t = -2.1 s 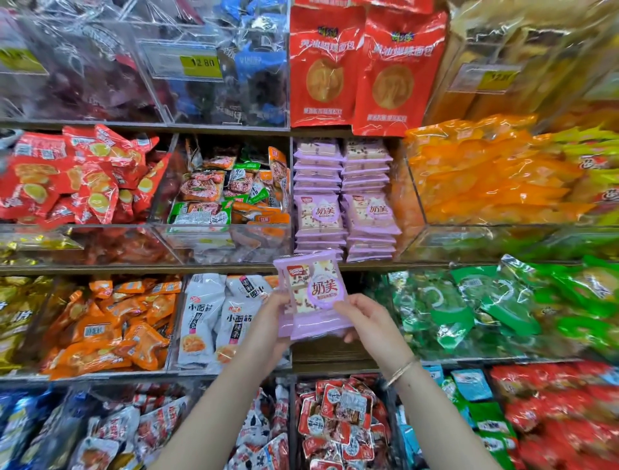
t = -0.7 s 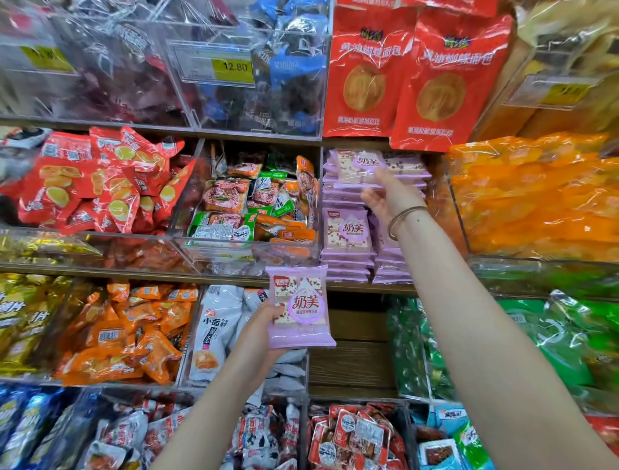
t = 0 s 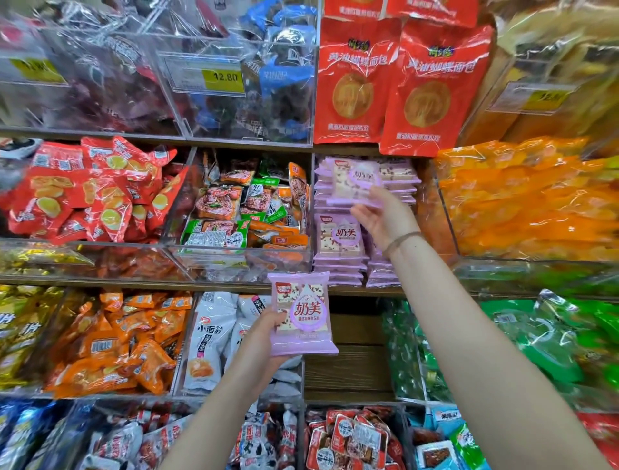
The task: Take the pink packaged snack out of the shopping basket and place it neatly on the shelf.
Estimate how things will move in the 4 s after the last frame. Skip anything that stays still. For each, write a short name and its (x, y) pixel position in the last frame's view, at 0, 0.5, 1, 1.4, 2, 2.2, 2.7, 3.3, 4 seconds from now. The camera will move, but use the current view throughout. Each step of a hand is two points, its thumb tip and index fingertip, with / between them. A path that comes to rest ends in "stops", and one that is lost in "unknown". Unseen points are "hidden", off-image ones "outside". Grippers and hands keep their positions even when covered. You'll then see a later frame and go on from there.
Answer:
pink snack packet: (354, 181) (339, 226) (345, 225) (345, 225) (345, 225) (345, 225) (345, 225) (345, 225) hidden
pink snack packet: (302, 313) (303, 314) (336, 287) (409, 224) (394, 235) (400, 228) (398, 228) (398, 228) hidden
left hand: (286, 314)/(297, 301) (286, 315)/(299, 298) (319, 286)/(334, 271) (364, 180)/(358, 162) (357, 195)/(358, 156) (340, 231)/(326, 204) (335, 237)/(321, 213) (310, 392)/(309, 370) outside
right hand: (365, 190)/(360, 192) (353, 229)/(350, 241) (364, 253)/(356, 271) (419, 234)/(410, 238) (414, 229)/(406, 236) (404, 239)/(413, 241) (396, 247)/(399, 262) (413, 334)/(404, 329) outside

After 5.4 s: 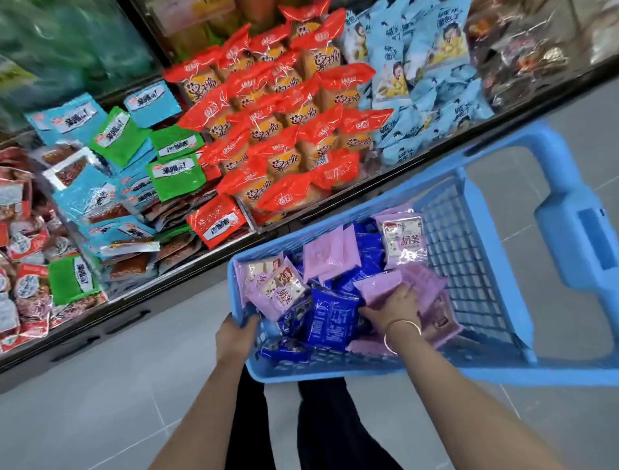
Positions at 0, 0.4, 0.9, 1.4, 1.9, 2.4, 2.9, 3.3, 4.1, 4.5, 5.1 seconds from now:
pink snack packet: (380, 289) (386, 278) (330, 300) (230, 311) (222, 325) (243, 327) hidden hidden hidden hidden hidden
pink snack packet: (345, 251) (345, 251) (345, 251) (341, 248) (291, 286) (260, 333) (214, 333) (187, 348) (163, 363) (94, 372) outside
pink snack packet: (323, 254) (323, 254) (323, 254) (323, 254) (323, 254) (323, 254) (339, 254) (326, 253) (338, 270) (311, 295) outside
left hand: (253, 314)/(246, 324) (246, 316)/(244, 328) (307, 304)/(305, 292) (238, 319)/(243, 311) (230, 323)/(235, 320) (263, 321)/(268, 310) (227, 341)/(225, 323) (204, 351)/(201, 336) (188, 363)/(185, 346) (129, 367)/(131, 347) outside
right hand: (359, 309)/(406, 285) (370, 297)/(396, 281) (348, 302)/(323, 296) (329, 258)/(344, 257) (312, 309)/(314, 309) (293, 362)/(289, 340) (344, 271)/(358, 274) (342, 273)/(341, 274) (355, 258)/(371, 270) (320, 305)/(310, 281) outside

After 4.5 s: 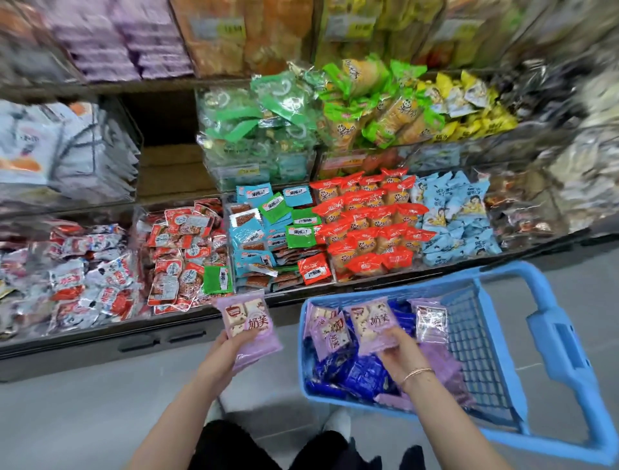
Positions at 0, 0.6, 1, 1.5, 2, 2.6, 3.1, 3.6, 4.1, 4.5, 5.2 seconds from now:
pink snack packet: hidden hidden hidden (23, 89) (27, 88) (45, 87) (52, 92) (64, 94) (61, 40) outside outside
pink snack packet: (249, 327) (78, 241) (47, 166) (21, 88) (26, 89) (56, 71) outside outside stops
pink snack packet: (373, 325) (224, 242) (157, 155) outside outside outside outside outside outside hidden hidden
left hand: (257, 335)/(255, 326) (85, 249)/(106, 249) (40, 161)/(74, 175) (22, 82)/(40, 91) (15, 78)/(40, 90) (18, 52)/(66, 72) (32, 97)/(37, 84) (37, 93)/(53, 91) (30, 34)/(51, 38) outside/(10, 18) outside
right hand: (378, 333)/(374, 316) (235, 249)/(235, 241) (179, 166)/(170, 164) outside outside/(96, 7) (65, 79)/(74, 91) outside/(132, 2) outside (68, 44)/(73, 46) outside outside

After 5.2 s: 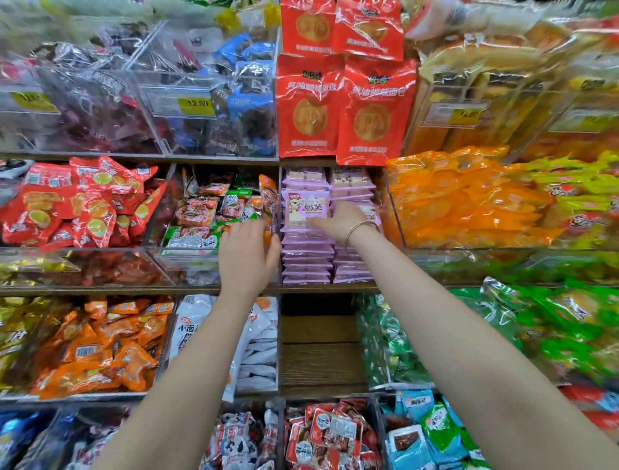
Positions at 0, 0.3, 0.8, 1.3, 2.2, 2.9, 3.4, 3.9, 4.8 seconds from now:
left hand: (270, 235)/(264, 236) (289, 352)/(286, 346) outside outside outside outside outside outside outside
right hand: (307, 219)/(327, 210) (344, 303)/(337, 300) outside outside outside outside outside outside outside

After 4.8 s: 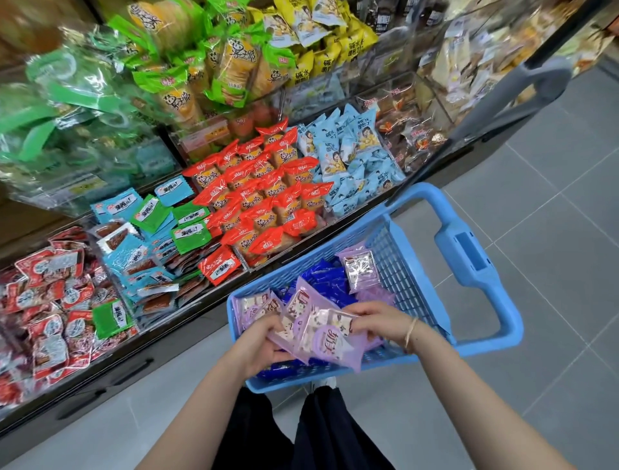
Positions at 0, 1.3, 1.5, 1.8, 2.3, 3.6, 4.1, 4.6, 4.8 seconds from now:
pink snack packet: (302, 316) hidden hidden hidden hidden outside outside outside outside
pink snack packet: (334, 337) (177, 388) (170, 392) (168, 381) (167, 376) outside outside outside outside
pink snack packet: (266, 310) (266, 317) (266, 317) (273, 317) (302, 302) outside outside outside outside
left hand: (287, 330)/(293, 320) (173, 384)/(178, 379) (166, 391)/(170, 383) (171, 381)/(168, 375) (174, 378)/(174, 372) outside outside outside outside
right hand: (349, 330)/(332, 320) (266, 317)/(264, 333) (265, 315)/(264, 331) (277, 314)/(274, 327) (306, 303)/(314, 302) outside outside outside outside

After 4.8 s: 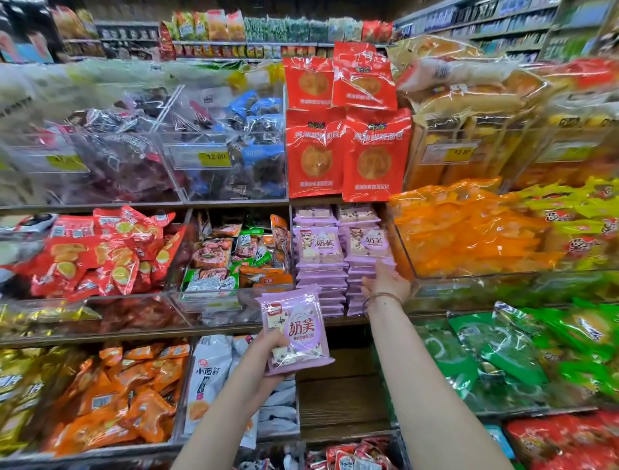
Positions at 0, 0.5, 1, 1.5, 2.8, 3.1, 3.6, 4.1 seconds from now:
pink snack packet: (290, 323) (314, 330) (305, 352) (283, 349) (365, 237) (372, 236) stops
pink snack packet: (295, 330) (320, 339) (354, 285) (315, 228) (320, 233) stops
left hand: (292, 342)/(297, 327) (322, 342)/(315, 328) (293, 349)/(300, 345) (271, 348)/(279, 344) (339, 264)/(326, 226) (332, 264)/(325, 233) (333, 268)/(323, 236) outside
right hand: (378, 262)/(379, 271) (334, 347)/(340, 357) (372, 293)/(369, 300) (326, 235)/(329, 246) (383, 243)/(378, 251) (382, 246)/(383, 253) (387, 263)/(380, 271) outside

